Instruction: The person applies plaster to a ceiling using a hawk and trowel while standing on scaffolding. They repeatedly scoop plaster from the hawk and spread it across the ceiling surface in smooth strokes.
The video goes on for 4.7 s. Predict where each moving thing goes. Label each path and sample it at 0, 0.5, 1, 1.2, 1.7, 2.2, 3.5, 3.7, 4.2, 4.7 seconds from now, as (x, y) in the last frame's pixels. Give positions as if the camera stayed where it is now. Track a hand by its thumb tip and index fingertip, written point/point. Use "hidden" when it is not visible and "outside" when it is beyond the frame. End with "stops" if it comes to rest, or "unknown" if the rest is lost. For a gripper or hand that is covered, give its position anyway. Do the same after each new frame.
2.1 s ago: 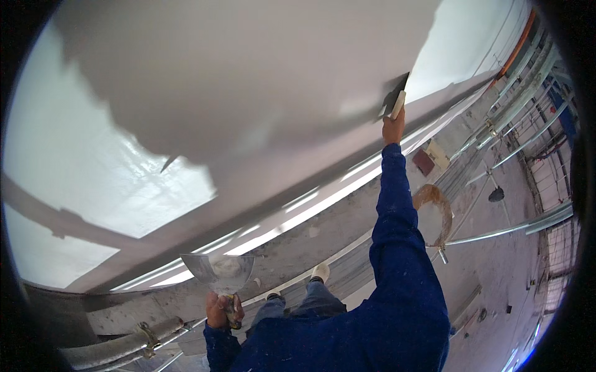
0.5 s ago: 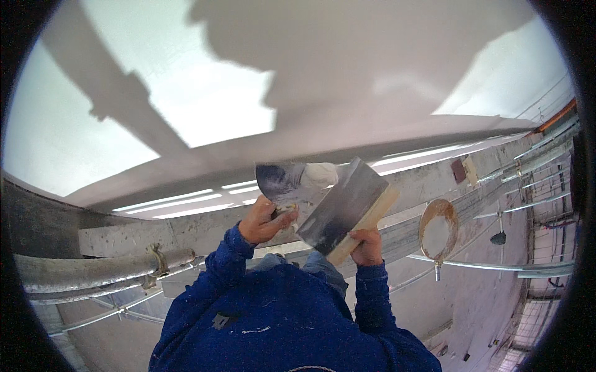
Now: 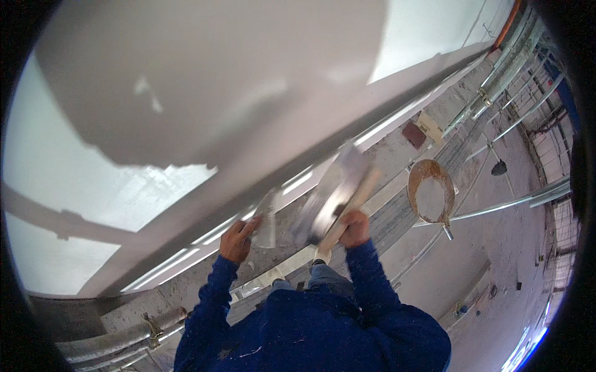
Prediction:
wide rectangular skimming blade with wooden grip: (335, 201) (380, 103) (362, 102) (338, 117) (245, 176) (275, 235) (351, 107) (309, 133) (213, 199) (242, 247)
triangular metal putty knife: (264, 221) (238, 248) (221, 259) (204, 268) (183, 277) (215, 268) (207, 269) (194, 273) (172, 285) (197, 275)
left hand: (246, 234)/(257, 218) (244, 264)/(236, 248) (227, 277)/(222, 266) (211, 284)/(206, 275) (192, 289)/(191, 289) (213, 286)/(222, 297) (205, 290)/(216, 283) (192, 294)/(202, 287) (171, 302)/(183, 296) (193, 295)/(203, 301)
right hand: (347, 220)/(340, 206) (375, 121)/(376, 116) (352, 122)/(363, 107) (329, 137)/(342, 118) (242, 196)/(248, 176) (278, 262)/(279, 242) (340, 130)/(353, 109) (303, 156)/(312, 132) (213, 215)/(217, 196) (244, 272)/(243, 261)

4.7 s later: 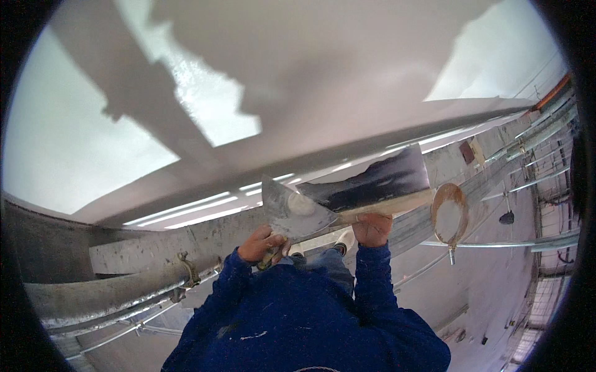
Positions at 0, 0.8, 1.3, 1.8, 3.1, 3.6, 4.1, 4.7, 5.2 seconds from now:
wide rectangular skimming blade with wooden grip: (371, 186) (366, 210) (448, 147) (443, 116) (355, 178) (398, 231) (374, 227) (381, 216) (443, 138)
triangular metal putty knife: (292, 212) (344, 206) (339, 182) (332, 191) (286, 182) (353, 203) (337, 167) (334, 191) (301, 178)
left hand: (281, 235)/(284, 245) (335, 206)/(347, 190) (334, 193)/(337, 178) (330, 205)/(332, 189) (289, 208)/(287, 213) (336, 211)/(329, 221) (331, 198)/(333, 198) (320, 186)/(336, 181) (301, 182)/(304, 174)
right hand: (364, 212)/(366, 201) (380, 224)/(361, 209) (441, 162)/(442, 161) (433, 127)/(440, 120) (343, 196)/(346, 192) (377, 246)/(391, 236) (374, 244)/(382, 233) (390, 228)/(386, 218) (435, 141)/(436, 144)

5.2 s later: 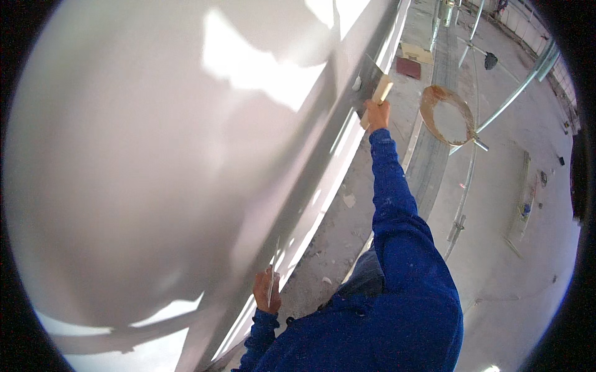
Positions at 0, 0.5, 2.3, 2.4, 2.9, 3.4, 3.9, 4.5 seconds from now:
wide rectangular skimming blade with wooden grip: (372, 88) (356, 70) (347, 245) (353, 251) (347, 210) (369, 74) (350, 83) (302, 183)
triangular metal putty knife: (273, 274) (280, 270) (276, 286) (280, 284) (255, 298) (269, 275) (279, 274) (242, 299)
left hand: (276, 277)/(272, 269) (283, 280)/(280, 270) (277, 309)/(289, 308) (279, 308)/(291, 307) (253, 322)/(270, 307) (274, 295)/(281, 293) (281, 292)/(286, 294) (242, 320)/(253, 306)
right hand: (367, 102)/(370, 101) (356, 90)/(358, 78) (355, 266)/(352, 249) (354, 270)/(350, 253) (352, 238)/(352, 225) (365, 94)/(370, 86) (349, 105)/(352, 85) (304, 204)/(308, 179)

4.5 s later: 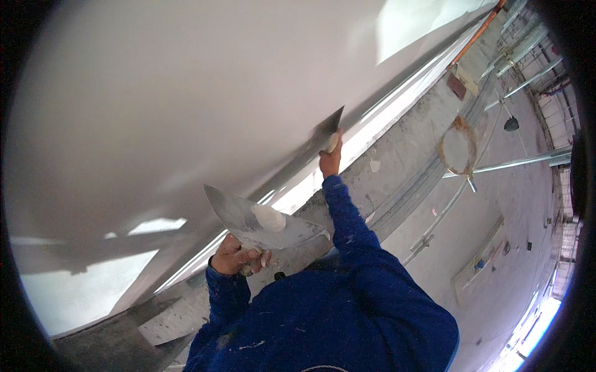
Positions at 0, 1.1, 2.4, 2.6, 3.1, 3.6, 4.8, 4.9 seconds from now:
wide rectangular skimming blade with wooden grip: (332, 131) (414, 215) (428, 54) (415, 59) (341, 116) (318, 174) (339, 238) (341, 235)
triangular metal putty knife: (258, 225) (315, 225) (299, 206) (297, 213) (290, 223) (275, 233) (316, 223) (318, 220)
left hand: (254, 252)/(266, 237) (303, 252)/(307, 255) (299, 230)/(299, 229) (298, 232)/(299, 233) (285, 249)/(289, 249) (272, 265)/(278, 256) (306, 225)/(315, 210) (303, 221)/(314, 208)
right hand: (325, 153)/(340, 130) (419, 243)/(422, 216) (414, 71)/(420, 65) (404, 76)/(413, 65) (333, 138)/(348, 114) (309, 207)/(317, 185) (357, 249)/(346, 235) (359, 247)/(349, 234)

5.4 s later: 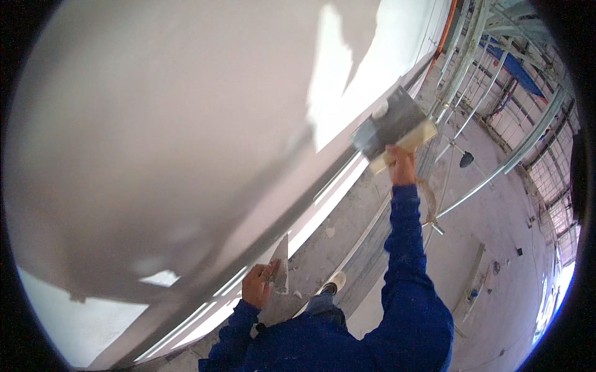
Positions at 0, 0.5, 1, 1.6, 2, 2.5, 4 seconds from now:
wide rectangular skimming blade with wooden grip: (394, 130) (386, 75) (370, 80) (266, 154) (351, 241) (368, 159) (236, 189)
triangular metal putty knife: (280, 266) (274, 264) (280, 262) (239, 271) (265, 268) (250, 272) (196, 289)
left hand: (265, 280)/(275, 260) (271, 281)/(269, 261) (270, 284)/(274, 260) (253, 279)/(253, 278) (265, 297)/(272, 300) (251, 300)/(259, 292) (207, 318)/(210, 299)
right hand: (394, 150)/(393, 147) (383, 85)/(387, 80) (361, 96)/(367, 80) (268, 196)/(272, 167) (341, 264)/(345, 236) (365, 177)/(367, 164) (251, 229)/(239, 184)

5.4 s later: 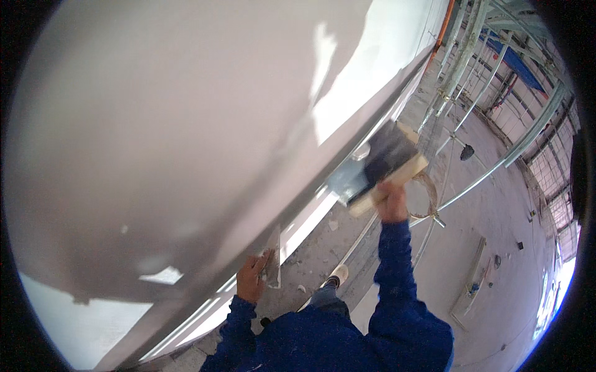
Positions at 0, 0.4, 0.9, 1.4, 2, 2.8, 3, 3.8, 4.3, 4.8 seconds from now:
wide rectangular skimming blade with wooden grip: (377, 168) (392, 91) (381, 78) (337, 111) (326, 205) (314, 257) (366, 172) (381, 83) (351, 102) (259, 180)
triangular metal putty knife: (272, 259) (270, 261) (274, 260) (264, 262) (255, 266) (274, 257) (270, 256) (277, 257) (276, 260) (222, 272)
left hand: (262, 273)/(269, 252) (268, 279)/(266, 255) (269, 272)/(270, 253) (265, 273)/(262, 254) (260, 295)/(266, 292) (252, 261)/(266, 243) (255, 272)/(267, 249) (269, 275)/(275, 249) (274, 277)/(275, 252) (244, 288)/(240, 283)
right hand: (384, 187)/(383, 184) (388, 97)/(390, 95) (376, 86)/(380, 74) (330, 132)/(343, 108) (338, 237)/(340, 216) (326, 247)/(316, 242) (386, 183)/(380, 180) (379, 88)/(380, 83) (344, 118)/(352, 103) (258, 207)/(267, 169)

